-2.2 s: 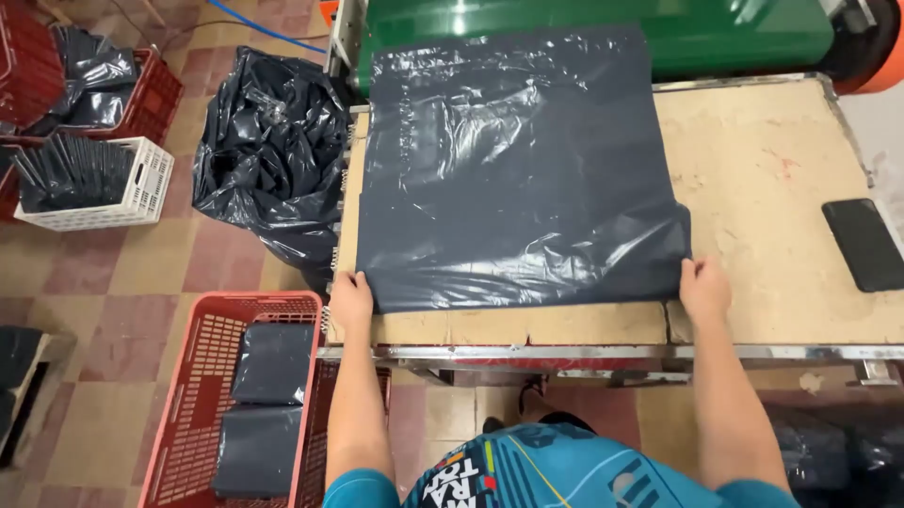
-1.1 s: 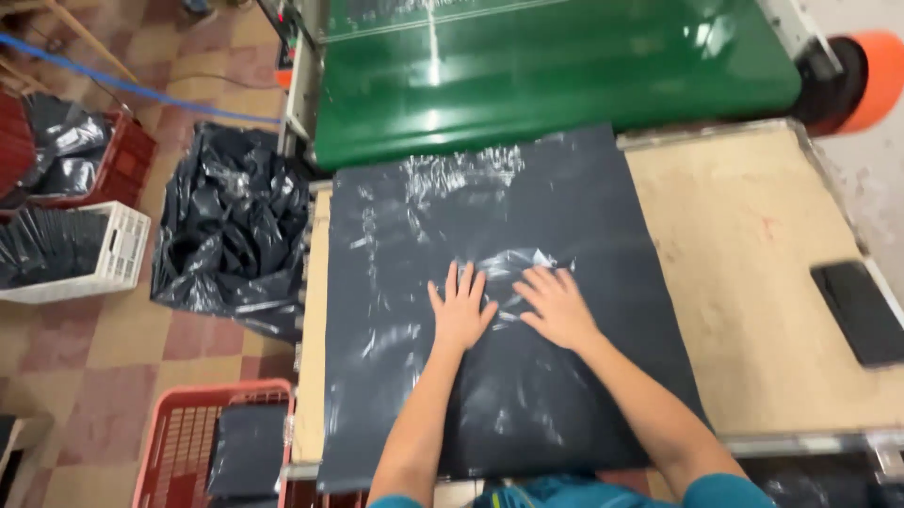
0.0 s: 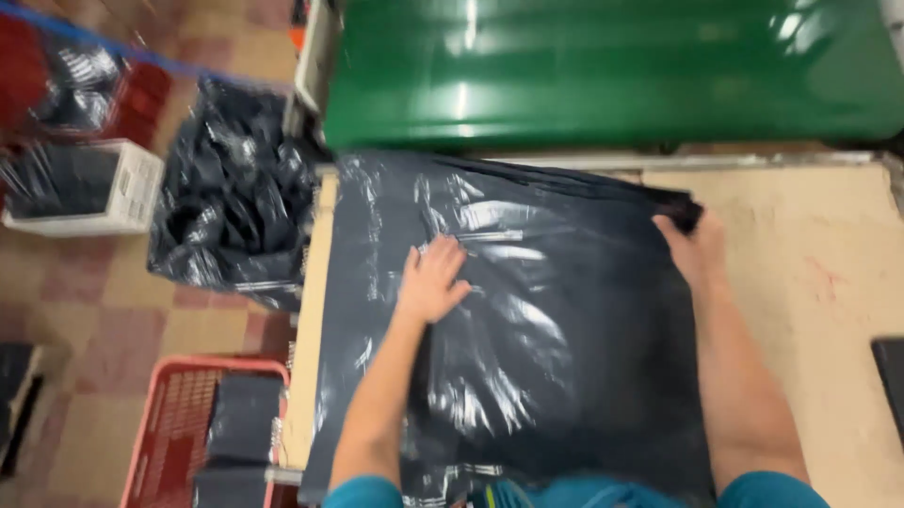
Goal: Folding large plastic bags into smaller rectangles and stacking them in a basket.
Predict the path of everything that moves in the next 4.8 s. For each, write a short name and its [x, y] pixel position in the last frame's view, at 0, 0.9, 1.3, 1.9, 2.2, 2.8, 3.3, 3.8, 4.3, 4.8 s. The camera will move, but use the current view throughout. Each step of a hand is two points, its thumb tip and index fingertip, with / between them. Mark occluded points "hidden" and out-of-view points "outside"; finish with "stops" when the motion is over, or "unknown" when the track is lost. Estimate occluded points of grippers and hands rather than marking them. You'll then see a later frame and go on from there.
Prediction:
dark gray plastic bag bundle: [508, 327] [507, 370] [510, 370] [520, 363] [510, 380] [512, 384] [507, 385] [509, 443] [587, 408] [590, 396]
left hand: [469, 282]/[464, 249] [305, 309]/[303, 291] [377, 268]/[373, 254] [360, 430]/[354, 417] [458, 418]/[435, 379] [491, 374]/[492, 335] [415, 455]/[399, 396] [478, 498]/[471, 481] [492, 384]/[480, 392] [489, 367]/[483, 370]
right hand: [661, 214]/[672, 214] [731, 329]/[694, 319] [635, 261]/[638, 252] [702, 424]/[698, 420] [549, 427]/[553, 393] [513, 366]/[523, 328] [566, 374]/[592, 366] [465, 504]/[458, 483] [600, 471]/[563, 452] [596, 489]/[584, 489]

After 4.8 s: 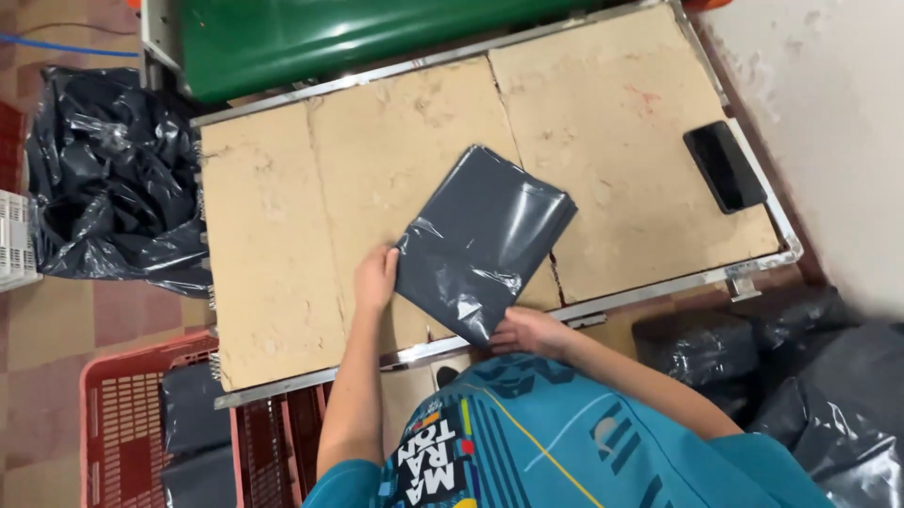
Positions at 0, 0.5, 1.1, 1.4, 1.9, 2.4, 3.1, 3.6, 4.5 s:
dark gray plastic bag bundle: [483, 243] [483, 244] [482, 247] [483, 246] [484, 270] [401, 425] outside [215, 402] [206, 391]
left hand: [395, 248]/[394, 256] [420, 256]/[400, 238] [462, 209]/[436, 184] [480, 183]/[460, 168] [486, 222]/[473, 209] [353, 474]/[344, 456] outside [189, 416]/[196, 435] [165, 397]/[148, 401]
right hand: [503, 311]/[495, 316] [495, 258]/[495, 226] [518, 262]/[522, 217] [538, 221]/[550, 187] [530, 219]/[537, 206] [422, 374]/[419, 363] [253, 343]/[232, 321] [283, 318]/[268, 288] [288, 315]/[276, 281]

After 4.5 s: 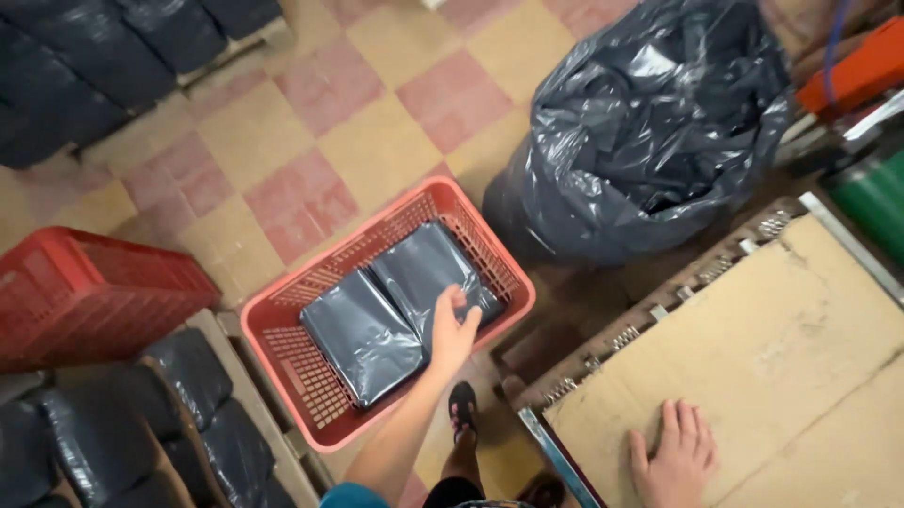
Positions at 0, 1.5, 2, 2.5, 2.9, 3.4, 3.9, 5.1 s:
left hand: [475, 311]/[460, 289] outside [800, 493]/[791, 493] [807, 491]/[797, 490] [813, 491]/[807, 490] [811, 492]/[802, 489] [806, 489]/[797, 489] [813, 489]/[805, 490]

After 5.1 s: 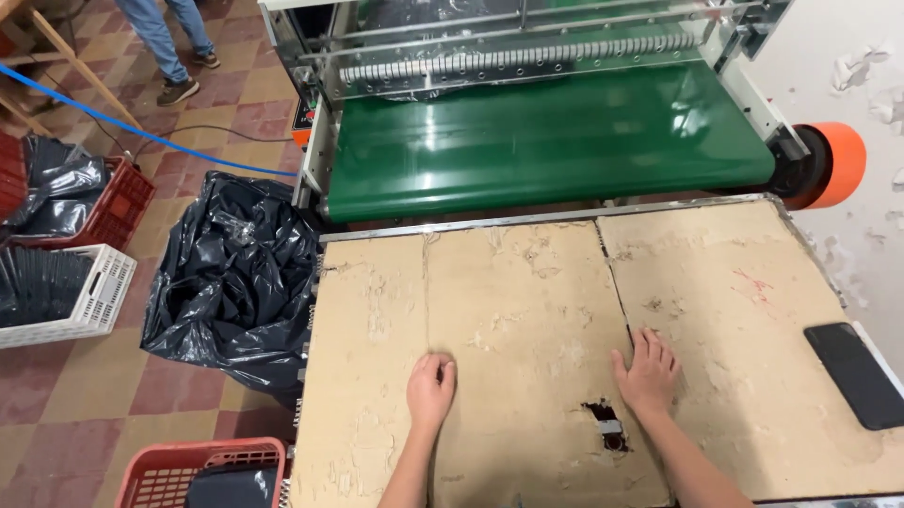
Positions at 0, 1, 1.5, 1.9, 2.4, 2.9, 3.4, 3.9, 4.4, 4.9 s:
dark gray plastic bag bundle: [445, 49] [470, 162] [543, 253] [594, 459] [506, 315] [494, 280] [492, 300] [495, 373] [496, 338] [496, 328]
left hand: [448, 364]/[451, 368] [440, 235]/[455, 234] [432, 365]/[431, 368] unknown
right hand: [615, 351]/[637, 331] [617, 358]/[638, 336] [625, 354]/[665, 326] [735, 478]/[730, 479] [728, 334]/[723, 320] [643, 344]/[662, 345] [679, 380]/[692, 386] [668, 441]/[685, 433] [567, 280]/[572, 265] [599, 244]/[620, 229]

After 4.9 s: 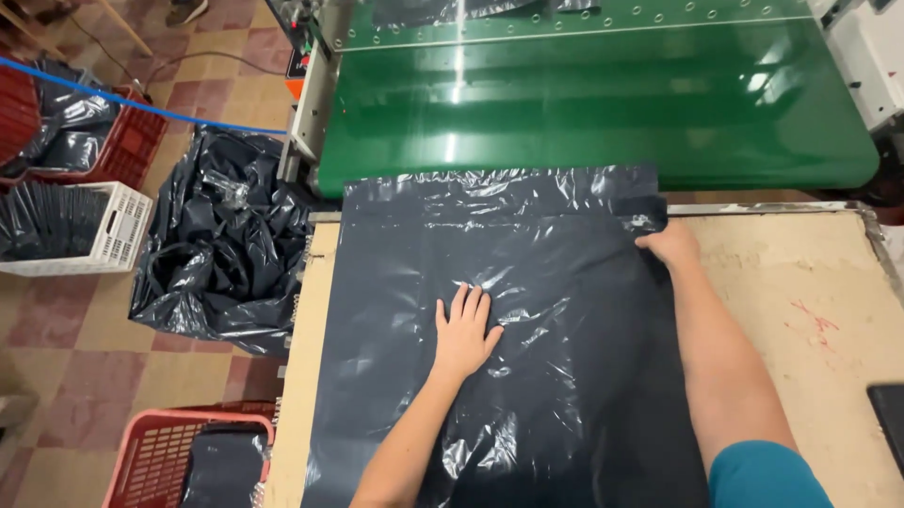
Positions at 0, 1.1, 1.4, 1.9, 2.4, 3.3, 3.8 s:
dark gray plastic bag bundle: [497, 346] [506, 414] [508, 417] [519, 409] [525, 418] [523, 434] [523, 432]
left hand: [501, 328]/[487, 297] [298, 347]/[300, 331] [409, 324]/[396, 293] [347, 297]/[339, 293] [313, 487]/[323, 470] [386, 467]/[355, 428] [443, 409]/[422, 365]
right hand: [633, 241]/[662, 223] [709, 352]/[692, 346] [587, 329]/[592, 297] [663, 284]/[673, 284] [731, 480]/[729, 482] [618, 472]/[650, 431] [570, 397]/[593, 359]

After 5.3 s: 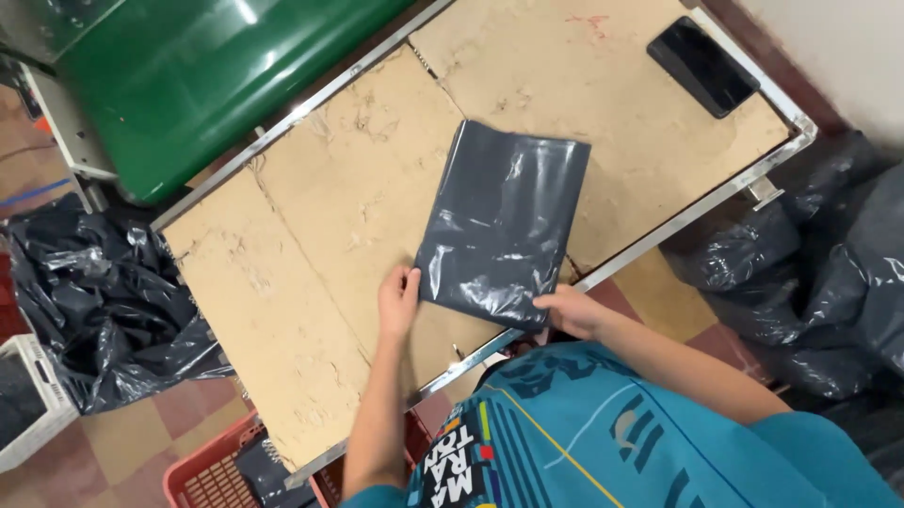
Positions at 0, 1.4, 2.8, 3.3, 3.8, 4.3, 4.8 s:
dark gray plastic bag bundle: [501, 223] [481, 309] [291, 462] [312, 450] [287, 469] [105, 499] [373, 301]
left hand: [415, 271]/[415, 282] [458, 411]/[409, 400] [289, 500]/[304, 500] [308, 490]/[318, 492] [286, 492]/[300, 489] outside [444, 292]/[412, 273]
right hand: [526, 300]/[519, 298] [518, 239]/[496, 213] [287, 435]/[272, 414] [296, 429]/[280, 408] [288, 432]/[275, 411] [223, 485]/[195, 421] [453, 247]/[437, 273]

